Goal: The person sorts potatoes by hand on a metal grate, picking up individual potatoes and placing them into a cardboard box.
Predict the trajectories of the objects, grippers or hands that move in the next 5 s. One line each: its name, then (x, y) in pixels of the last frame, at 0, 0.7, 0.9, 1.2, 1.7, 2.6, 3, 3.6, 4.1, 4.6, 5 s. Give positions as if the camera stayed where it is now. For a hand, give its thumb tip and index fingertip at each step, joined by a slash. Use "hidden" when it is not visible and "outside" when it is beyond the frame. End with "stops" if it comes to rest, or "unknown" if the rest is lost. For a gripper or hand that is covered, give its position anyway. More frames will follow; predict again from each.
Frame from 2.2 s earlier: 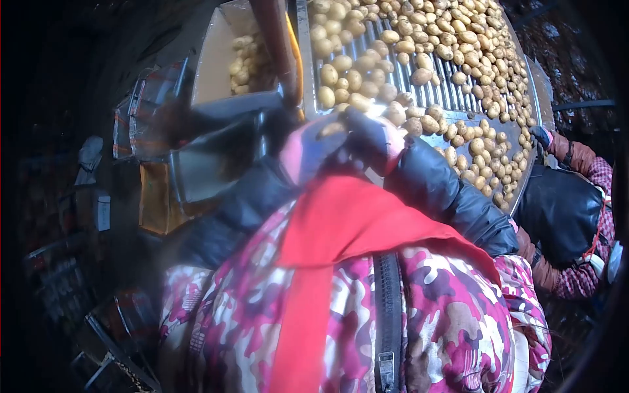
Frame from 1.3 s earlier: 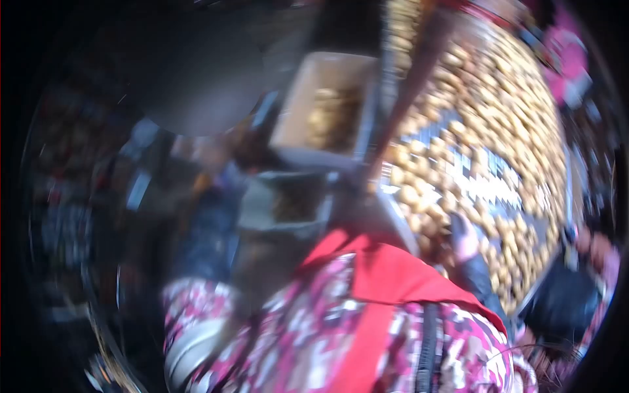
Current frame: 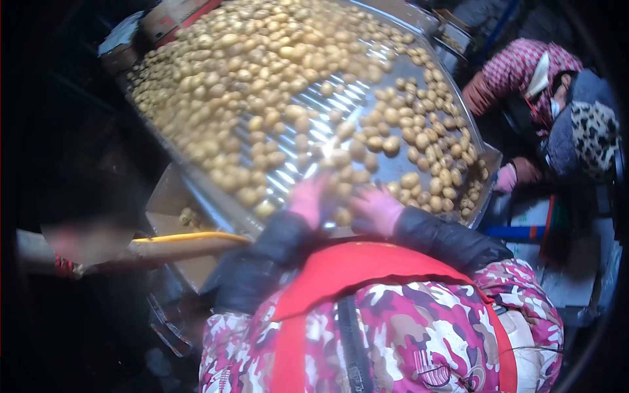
left hand: (337, 199)/(328, 172) (284, 202)/(267, 188) (284, 201)/(268, 187) (278, 197)/(253, 178) (284, 207)/(282, 191) (283, 204)/(278, 188) (279, 209)/(277, 192) (287, 195)/(278, 186) (287, 210)/(279, 192) (287, 198)/(278, 188) (287, 199)/(277, 188)
right hand: (354, 227)/(347, 200) (329, 129)/(327, 109) (290, 121)/(284, 102) (274, 121)/(272, 112) (178, 99)/(175, 97) (246, 132)/(242, 132) (210, 144)/(204, 140) (281, 133)/(286, 124) (260, 84)/(260, 81) (329, 72)/(331, 60) (307, 138)/(306, 115)

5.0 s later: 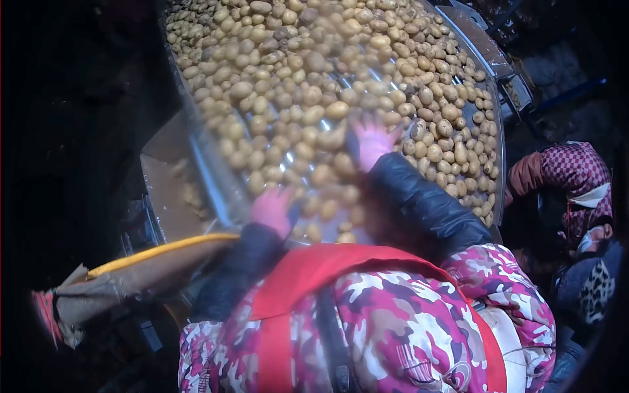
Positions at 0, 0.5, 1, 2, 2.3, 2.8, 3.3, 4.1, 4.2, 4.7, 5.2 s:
oblong yellow potato: hidden hidden hidden (277, 212) (278, 226) (254, 267) (203, 310) (227, 271) (235, 267) (186, 229) hidden
oval yellow potato: hidden hidden hidden (295, 166) (299, 186) (241, 244) hidden hidden hidden hidden hidden
oval yellow potato: hidden hidden hidden hidden hidden hidden hidden (318, 218) (320, 218) (331, 199) (308, 203)
left hand: (298, 204)/(290, 187) (297, 202)/(290, 186) (293, 206)/(292, 187) (263, 189)/(284, 176) (271, 201)/(292, 190) (228, 254)/(246, 243) (186, 324)/(186, 304) (201, 261)/(212, 243) (215, 255)/(228, 241) (221, 248)/(223, 241) (310, 207)/(307, 184)
right hand: (341, 144)/(349, 118) (337, 183)/(333, 155) (272, 84)/(270, 72) (295, 176)/(297, 168) (304, 183)/(299, 183) (291, 206)/(285, 191) (293, 222)/(292, 215) (303, 210)/(302, 212) (305, 207)/(303, 210) (326, 173)/(315, 186) (322, 185)/(307, 187)

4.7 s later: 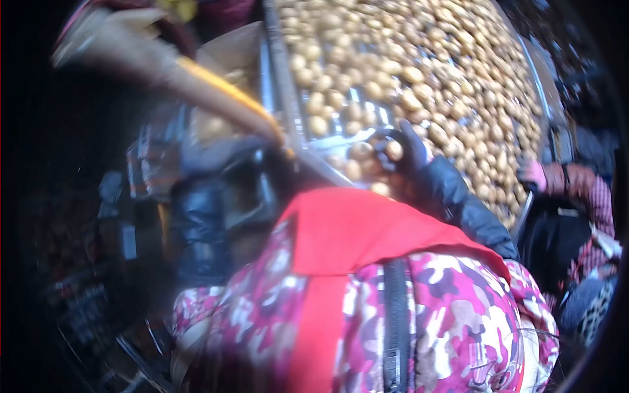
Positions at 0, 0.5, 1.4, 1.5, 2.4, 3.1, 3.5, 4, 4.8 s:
oval yellow potato: (393, 150) (372, 142) (436, 112) (411, 117) (181, 217) hidden hidden hidden hidden
left hand: (245, 164)/(248, 161) (370, 150)/(375, 124) (438, 105)/(446, 105) (411, 93)/(433, 106) (185, 207)/(198, 202) (389, 193)/(406, 177) (334, 195)/(350, 171) (248, 285)/(262, 254) (181, 348)/(173, 316)
right hand: (400, 120)/(380, 133) (399, 124)/(375, 127) (433, 216)/(449, 202) (432, 215)/(448, 202) (435, 212)/(447, 197) (436, 214)/(454, 201) (470, 191)/(491, 182) (478, 87)/(490, 96) (422, 107)/(434, 90)

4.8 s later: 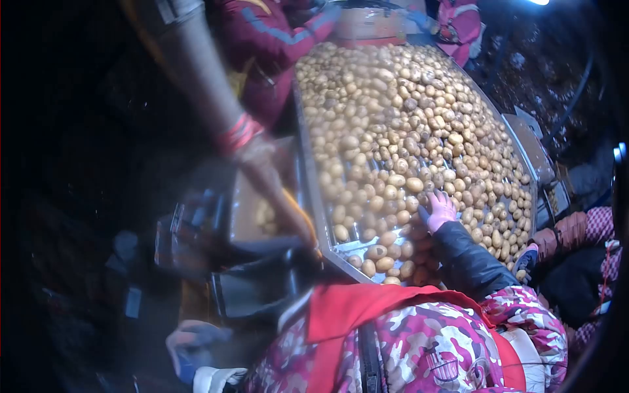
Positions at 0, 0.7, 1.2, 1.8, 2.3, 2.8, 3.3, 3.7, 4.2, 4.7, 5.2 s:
handful of small potatoes: hidden hidden hidden hidden hidden hidden hidden (391, 245) (375, 251) (379, 254) (390, 262)
left hand: (236, 375)/(238, 347) outside (254, 337)/(288, 337) (397, 240)/(397, 234) (389, 241)/(394, 227) (392, 240)/(397, 227) (390, 238)/(396, 224) (396, 243)/(399, 240) (379, 237)/(386, 246) (386, 238)/(393, 250) (403, 239)/(403, 248)
right hand: (421, 208)/(430, 192) (426, 228)/(436, 212) (423, 237)/(431, 224) (425, 202)/(440, 191) (462, 198)/(477, 185) (441, 161)/(445, 155) (434, 179)/(433, 179) (444, 208)/(448, 198) (397, 224)/(403, 204) (470, 228)/(471, 223) (457, 221)/(459, 216)

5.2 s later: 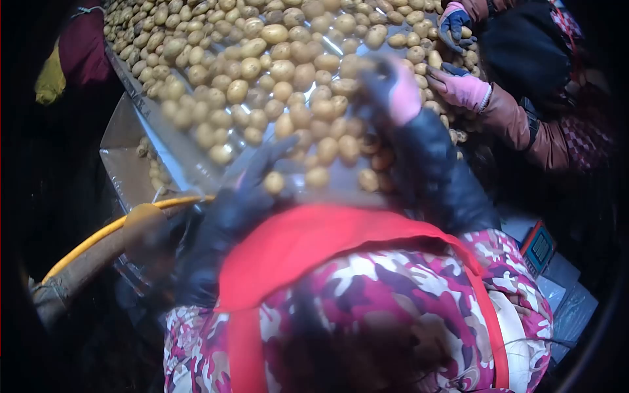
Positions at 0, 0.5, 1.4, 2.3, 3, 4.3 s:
handful of small potatoes: (274, 182) (262, 188) (233, 202) (224, 199) (235, 214) (236, 227)
left hand: (272, 149)/(291, 143) (257, 156)/(277, 151) (217, 176)/(249, 155) (213, 187)/(215, 185) (204, 206)/(219, 203) (208, 225)/(225, 205)
right hand: (360, 72)/(363, 59) (370, 98)/(362, 80) (259, 137)/(259, 112) (214, 128)/(216, 111) (220, 171)/(211, 161) (215, 123)/(213, 140)

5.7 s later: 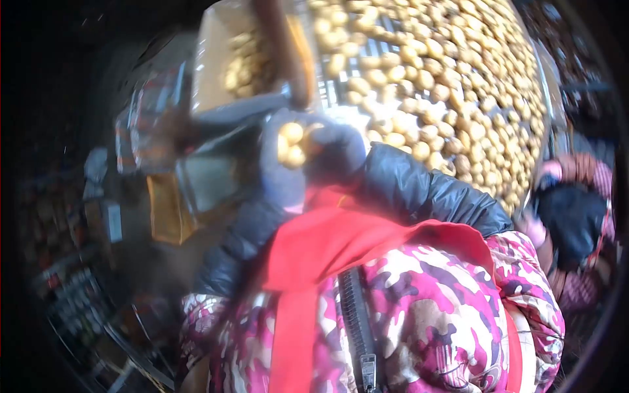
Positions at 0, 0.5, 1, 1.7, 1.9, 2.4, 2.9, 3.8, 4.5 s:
handful of small potatoes: (292, 144) (409, 167) (492, 257) hidden hidden hidden hidden hidden hidden
left hand: (268, 131)/(291, 111) (419, 172)/(437, 142) (421, 149)/(436, 132) (360, 89)/(364, 65) (343, 99)/(342, 75) (340, 120)/(336, 95) (394, 121)/(400, 98) (382, 140)/(390, 114) (375, 137)/(376, 108)
right hand: (319, 133)/(285, 127) (422, 135)/(400, 117) (512, 253)/(498, 241) (445, 173)/(449, 151) (448, 147)/(453, 129) (412, 144)/(405, 136) (377, 169)/(370, 161) (472, 121)/(473, 105) (478, 105)/(461, 87)

